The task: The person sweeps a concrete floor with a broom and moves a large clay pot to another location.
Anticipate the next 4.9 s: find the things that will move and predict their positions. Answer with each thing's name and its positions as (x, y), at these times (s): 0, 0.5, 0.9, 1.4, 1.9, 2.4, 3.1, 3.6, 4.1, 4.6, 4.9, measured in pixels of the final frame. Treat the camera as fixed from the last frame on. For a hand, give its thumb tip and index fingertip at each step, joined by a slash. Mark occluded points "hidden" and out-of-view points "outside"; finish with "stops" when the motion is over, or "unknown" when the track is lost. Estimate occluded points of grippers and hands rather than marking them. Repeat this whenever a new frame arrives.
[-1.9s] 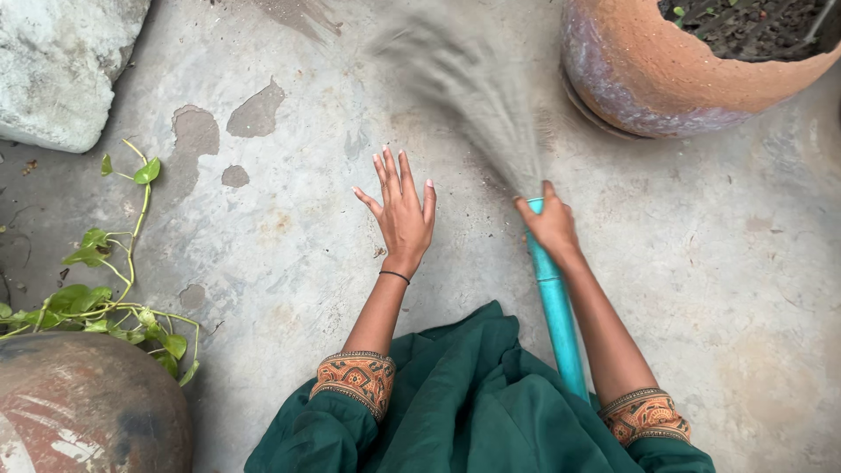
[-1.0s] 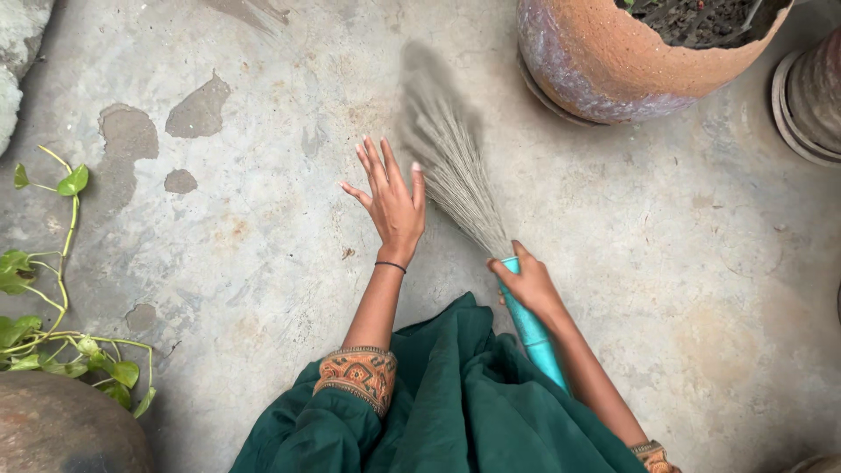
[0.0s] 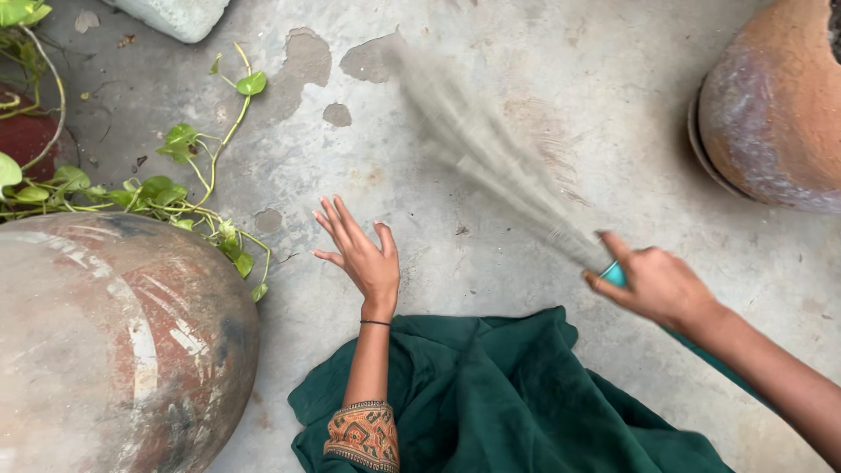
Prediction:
grass broom with turquoise handle: (607, 272) (522, 205) (566, 202) (641, 202) (770, 248) (621, 276) (531, 219) (551, 255) (475, 174) stops
left hand: (382, 224)/(341, 197) (367, 217)/(326, 190) (386, 213)/(350, 182) (384, 217)/(341, 189) (364, 208)/(319, 182) (396, 215)/(357, 188) (383, 218)/(334, 194) (424, 217)/(379, 186) (595, 235)/(585, 208) outside outside
right hand: (587, 283)/(595, 243) (504, 219)/(517, 186) (548, 209)/(566, 186) (627, 214)/(649, 184) (753, 252)/(755, 217) (613, 276)/(602, 246) (510, 229)/(517, 195) (534, 267)/(544, 237) (611, 242)/(604, 210) outside outside

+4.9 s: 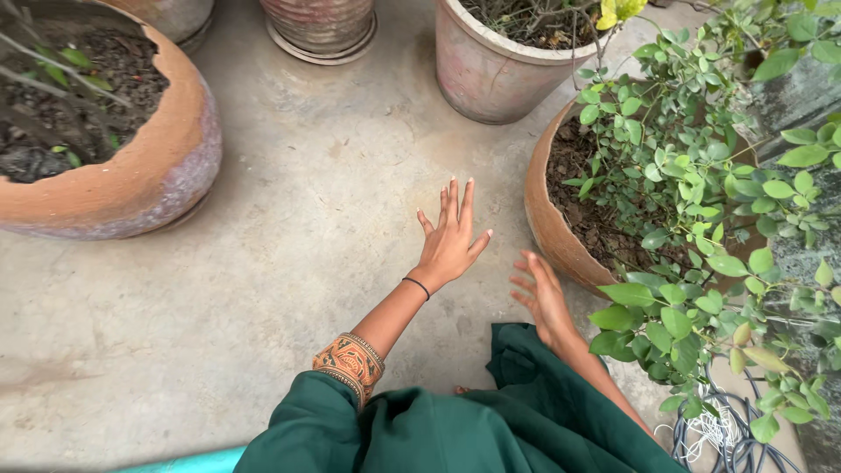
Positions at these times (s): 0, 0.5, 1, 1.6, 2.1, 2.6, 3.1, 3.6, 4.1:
white-rimmed pot with bare twiggy shrub: (519, 53) (519, 53) (521, 9) (525, 14) (525, 12) (521, 16) (516, 13) (513, 10) (510, 31)
left hand: (489, 233)/(468, 181) (410, 133)/(385, 76) (406, 45)/(385, 31) (458, 32)/(433, 65) (462, 20)/(430, 16) (469, 30)/outside outside (464, 3)/(425, 3) (435, 1)/outside
right hand: (535, 254)/(524, 248) (517, 43)/(521, 69) (559, 38)/(570, 53) (557, 47)/(585, 71) (548, 54)/(576, 66) (546, 83)/(580, 87) (493, 48)/(544, 73) (538, 47)/(557, 44) (522, 33)/(565, 53)

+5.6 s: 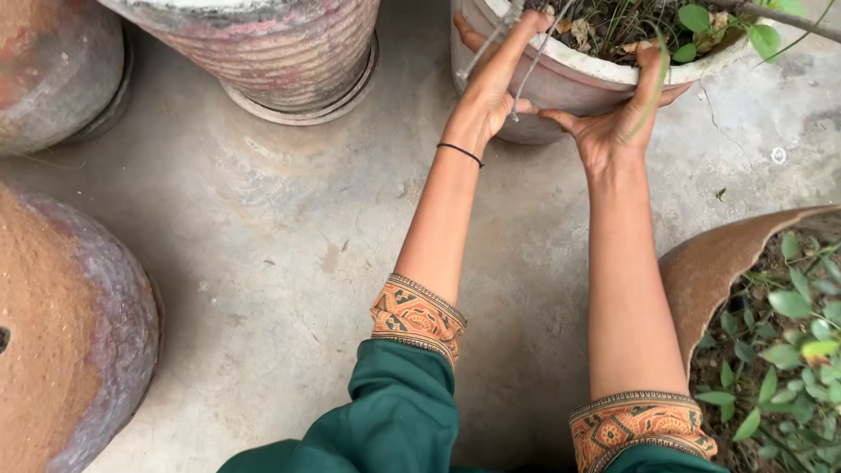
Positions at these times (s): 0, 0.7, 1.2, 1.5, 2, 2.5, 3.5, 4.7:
white-rimmed pot with bare twiggy shrub: (591, 55) (589, 23) (579, 37) (558, 65) (551, 66) stops
left hand: (531, 16)/(530, 14) outside outside unknown
right hand: (661, 56)/(633, 38) (606, 20)/(608, 22) (614, 26)/(608, 26) (588, 23)/(646, 76) (516, 107)/(538, 112) (614, 238)/(599, 191) outside outside

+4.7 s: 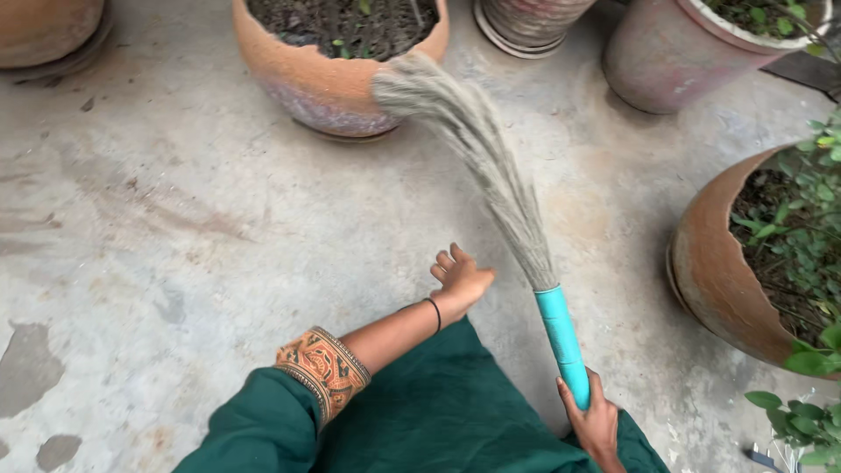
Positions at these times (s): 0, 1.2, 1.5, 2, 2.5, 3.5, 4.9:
grass broom with turquoise handle: (548, 296) (607, 206) (622, 230) (591, 214) (525, 265) (461, 216) (323, 307)
left hand: (494, 274)/(451, 246) (458, 214)/(434, 192) (437, 206)/(414, 184) (444, 200)/(422, 174) (461, 217)/(457, 178) (330, 252)/(310, 223) (560, 224)/(570, 198)
right hand: (560, 380)/(580, 366) (593, 266)/(594, 280) (608, 306)/(607, 319) (590, 304)/(594, 310) (547, 356)/(556, 352) (497, 286)/(516, 277) (600, 339)/(607, 328)

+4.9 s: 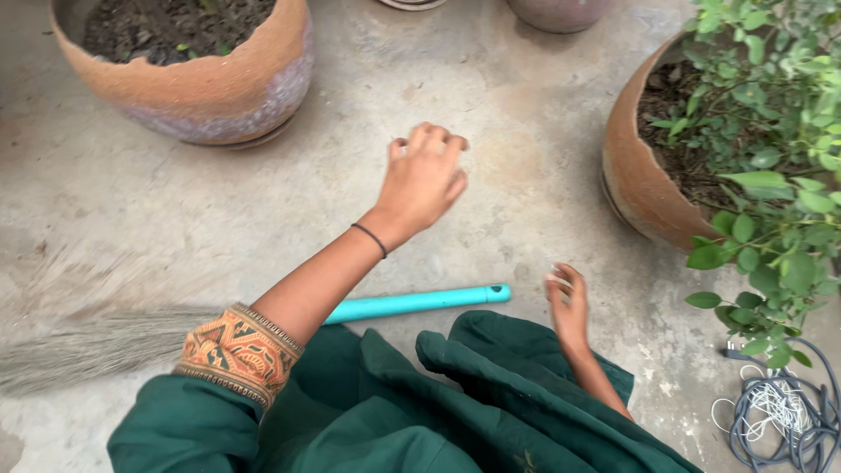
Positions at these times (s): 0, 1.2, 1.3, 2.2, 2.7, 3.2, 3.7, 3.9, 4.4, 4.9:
large clay pot with leafy green plant: (710, 145) (710, 150) (698, 151) (560, 150) (558, 141) (550, 99) (547, 76) (530, 95) (528, 85) (530, 55)
left hand: (455, 178)/(458, 149) (685, 270)/(666, 253) (683, 267)/(663, 251) (516, 253)/(498, 235) (451, 211)/(484, 209) (427, 154)/(457, 160) (397, 142)/(418, 150) (412, 153)/(430, 158) (442, 154)/(460, 142) (437, 114)/(444, 101)
right hand: (549, 280)/(558, 267) (741, 205)/(723, 201) (736, 205)/(718, 202) (594, 230)/(591, 225) (600, 253)/(604, 248) (594, 225)/(601, 221) (514, 193)/(531, 178) (526, 245)/(550, 210) (616, 172)/(578, 153) (585, 154)/(570, 142)

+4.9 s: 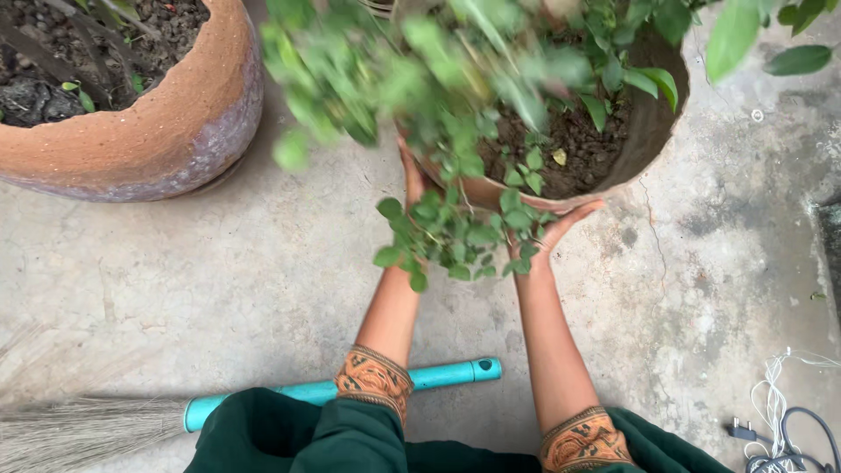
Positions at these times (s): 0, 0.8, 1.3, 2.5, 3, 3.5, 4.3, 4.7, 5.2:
grass broom with turquoise handle: (197, 414) (197, 414) (226, 414) outside hidden hidden hidden hidden hidden
large clay pot with leafy green plant: (541, 99) (518, 88) (518, 88) (518, 88) (518, 88) (518, 88) (518, 88) (518, 88) hidden
left hand: (426, 157)/(434, 136) (487, 227)/(483, 218) (327, 276)/(338, 265) unknown
right hand: (598, 213)/(577, 187) (494, 231)/(485, 211) (314, 391)/(315, 349) unknown

